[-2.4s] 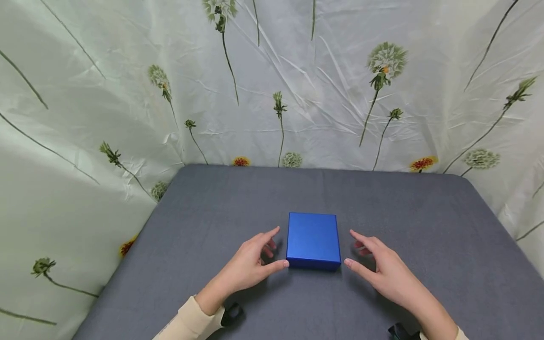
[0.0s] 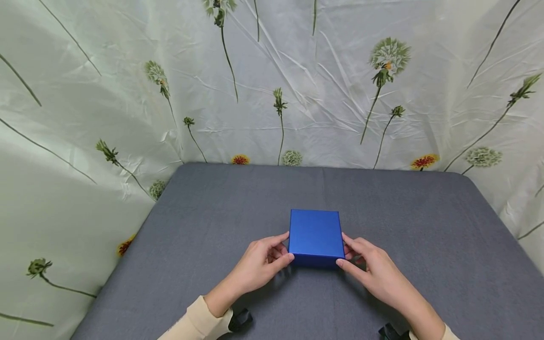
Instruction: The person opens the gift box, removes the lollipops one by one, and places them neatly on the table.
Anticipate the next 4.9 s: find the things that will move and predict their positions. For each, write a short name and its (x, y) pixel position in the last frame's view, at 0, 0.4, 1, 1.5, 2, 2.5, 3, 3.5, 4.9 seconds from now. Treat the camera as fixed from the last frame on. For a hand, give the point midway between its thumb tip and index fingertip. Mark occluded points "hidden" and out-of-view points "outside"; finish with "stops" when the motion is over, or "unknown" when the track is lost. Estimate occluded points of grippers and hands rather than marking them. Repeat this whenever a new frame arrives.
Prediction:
blue gift box lid: (316, 234) (316, 231) (301, 225) (265, 227) (235, 236) (219, 242) (215, 242) stops
left hand: (290, 246) (290, 244) (275, 241) (236, 243) (203, 246) (183, 250) (186, 251) (186, 249) (193, 259)
right hand: (337, 249) (338, 246) (326, 242) (288, 245) (259, 255) (243, 255) (239, 257) (237, 256) (233, 261)

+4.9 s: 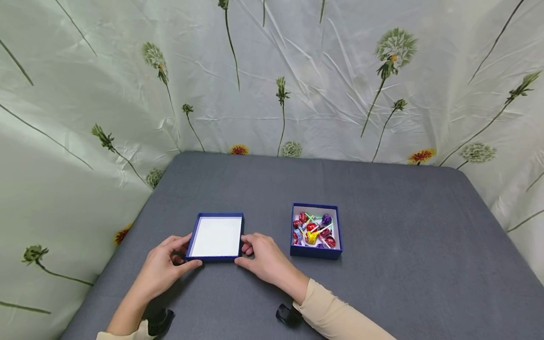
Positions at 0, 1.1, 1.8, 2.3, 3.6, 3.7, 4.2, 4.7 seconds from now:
left hand: (193, 250) (191, 251) (198, 244) (224, 241) (285, 240) (286, 239) (290, 240) (291, 240)
right hand: (234, 252) (233, 251) (239, 259) (260, 257) (319, 240) (319, 239) (320, 234) (314, 232)

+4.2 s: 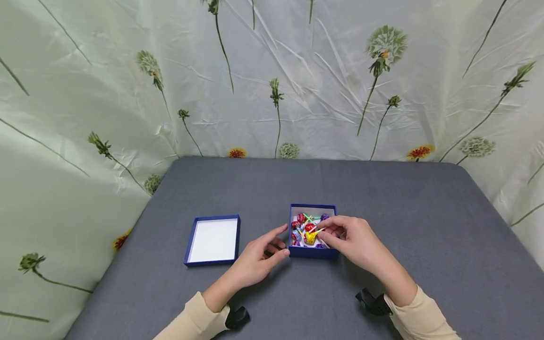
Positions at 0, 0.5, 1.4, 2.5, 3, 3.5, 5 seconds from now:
red lollipop with yellow stick: (296, 226) (296, 226) (296, 226) (297, 225) (299, 226) (307, 221) (372, 221)
right hand: (317, 234) (311, 232) (302, 236) (311, 235) (316, 225) (326, 221) (395, 225)

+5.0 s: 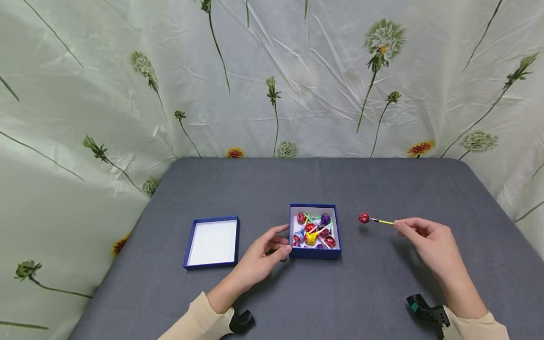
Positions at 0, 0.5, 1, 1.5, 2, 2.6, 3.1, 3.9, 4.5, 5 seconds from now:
right hand: (395, 224) (397, 229) (394, 234) (393, 236) (393, 238) (394, 238) (392, 233) (359, 219) (338, 217) (326, 219)

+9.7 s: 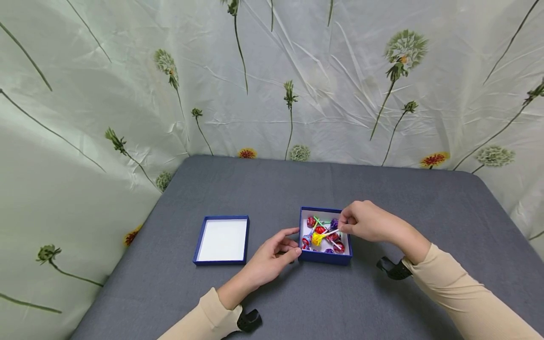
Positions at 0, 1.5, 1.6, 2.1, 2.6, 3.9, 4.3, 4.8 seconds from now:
yellow lollipop with white stick: (320, 237) (351, 222) (354, 221) (372, 218) (383, 216) (388, 222) stops
right hand: (341, 231) (372, 223) (375, 222) (395, 222) (403, 223) (409, 230) stops

